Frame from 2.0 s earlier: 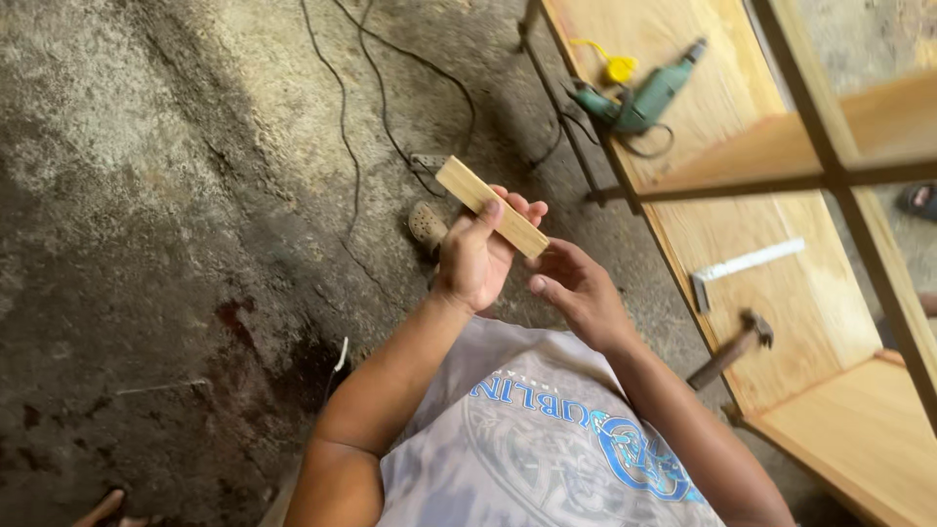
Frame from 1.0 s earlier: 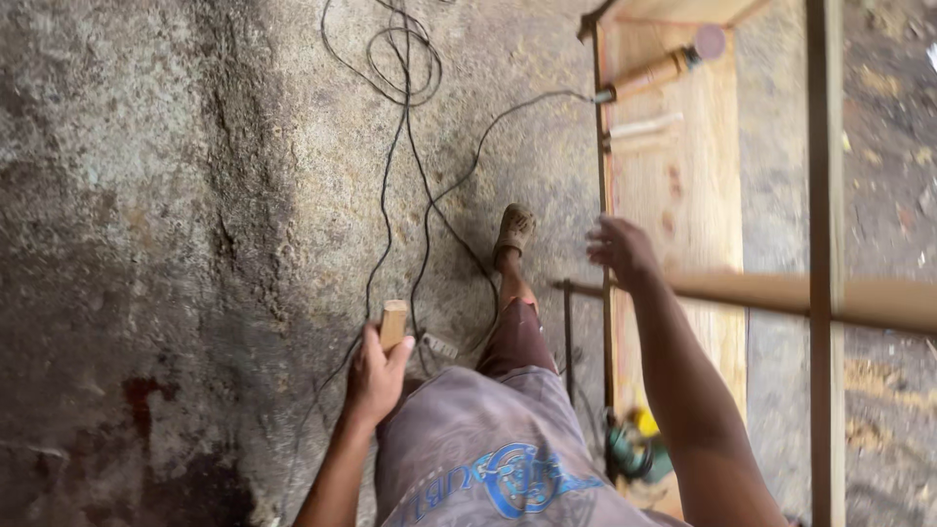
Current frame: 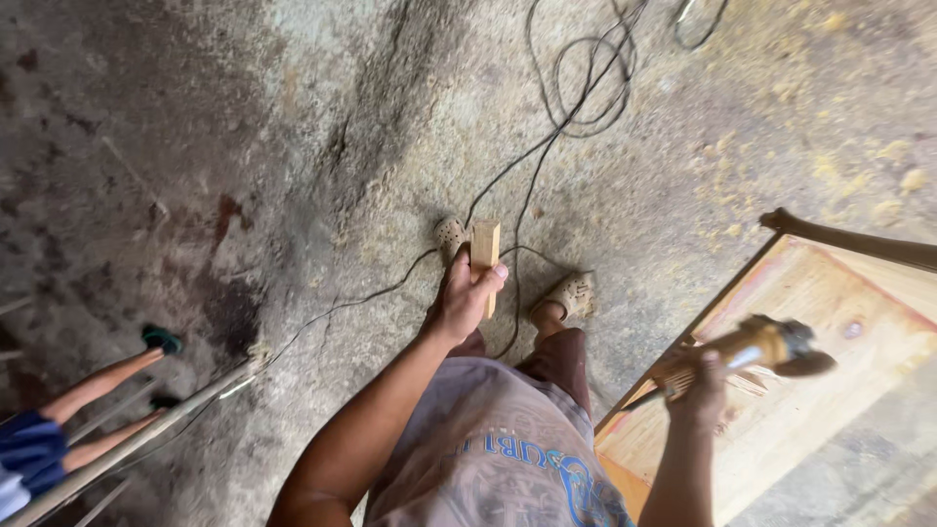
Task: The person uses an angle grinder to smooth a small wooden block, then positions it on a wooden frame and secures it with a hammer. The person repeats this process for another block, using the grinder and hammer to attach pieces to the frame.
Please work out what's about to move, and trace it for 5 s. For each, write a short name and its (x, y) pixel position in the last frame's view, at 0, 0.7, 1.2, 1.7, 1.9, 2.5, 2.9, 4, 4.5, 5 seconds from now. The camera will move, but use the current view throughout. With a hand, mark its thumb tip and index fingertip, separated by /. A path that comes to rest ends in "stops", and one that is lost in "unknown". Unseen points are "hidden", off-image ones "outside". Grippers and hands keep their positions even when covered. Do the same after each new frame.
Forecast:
small wooden block: (485, 263) (466, 338) (494, 351) (426, 238) (427, 232) (424, 233) (424, 232) (424, 230) (412, 236) (409, 238)
yellow and gray angle grinder: (739, 353) (566, 302) (488, 258) (493, 373) (453, 395) (419, 396) (415, 392) (422, 387) (440, 401) (419, 395)
left hand: (503, 266)/(497, 256) (485, 343)/(475, 300) (511, 346)/(494, 308) (446, 241)/(426, 239) (440, 236)/(425, 232) (436, 233)/(421, 235) (435, 231)/(420, 234) (439, 223)/(422, 234) (423, 225)/(408, 230) (424, 227)/(408, 233)
right hand: (712, 348)/(701, 343) (559, 325)/(569, 265) (494, 266)/(509, 242) (541, 410)/(539, 342) (521, 439)/(515, 372) (485, 435)/(497, 374) (480, 432)/(496, 370) (488, 424)/(496, 365) (505, 444)/(504, 362) (489, 429)/(491, 374)

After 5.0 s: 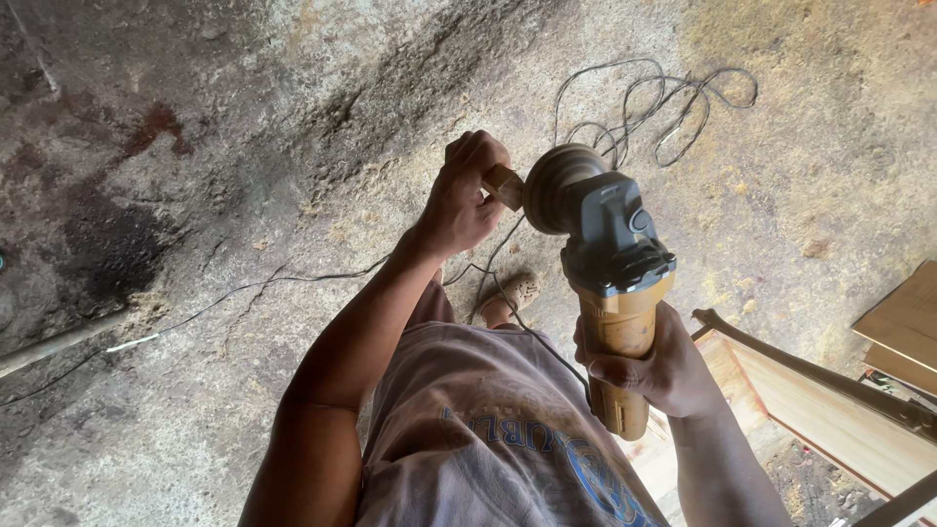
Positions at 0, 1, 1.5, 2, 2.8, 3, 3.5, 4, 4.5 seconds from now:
yellow and gray angle grinder: (618, 293) (653, 299) (616, 300) (617, 295) (630, 302) (619, 301) (606, 298) (630, 300) (607, 299)
right hand: (597, 370)/(588, 323) (615, 375)/(606, 307) (597, 382)/(591, 330) (590, 376)/(588, 331) (607, 387)/(597, 329) (597, 384)/(589, 334) (587, 380)/(583, 336) (609, 380)/(599, 327) (591, 383)/(591, 340)

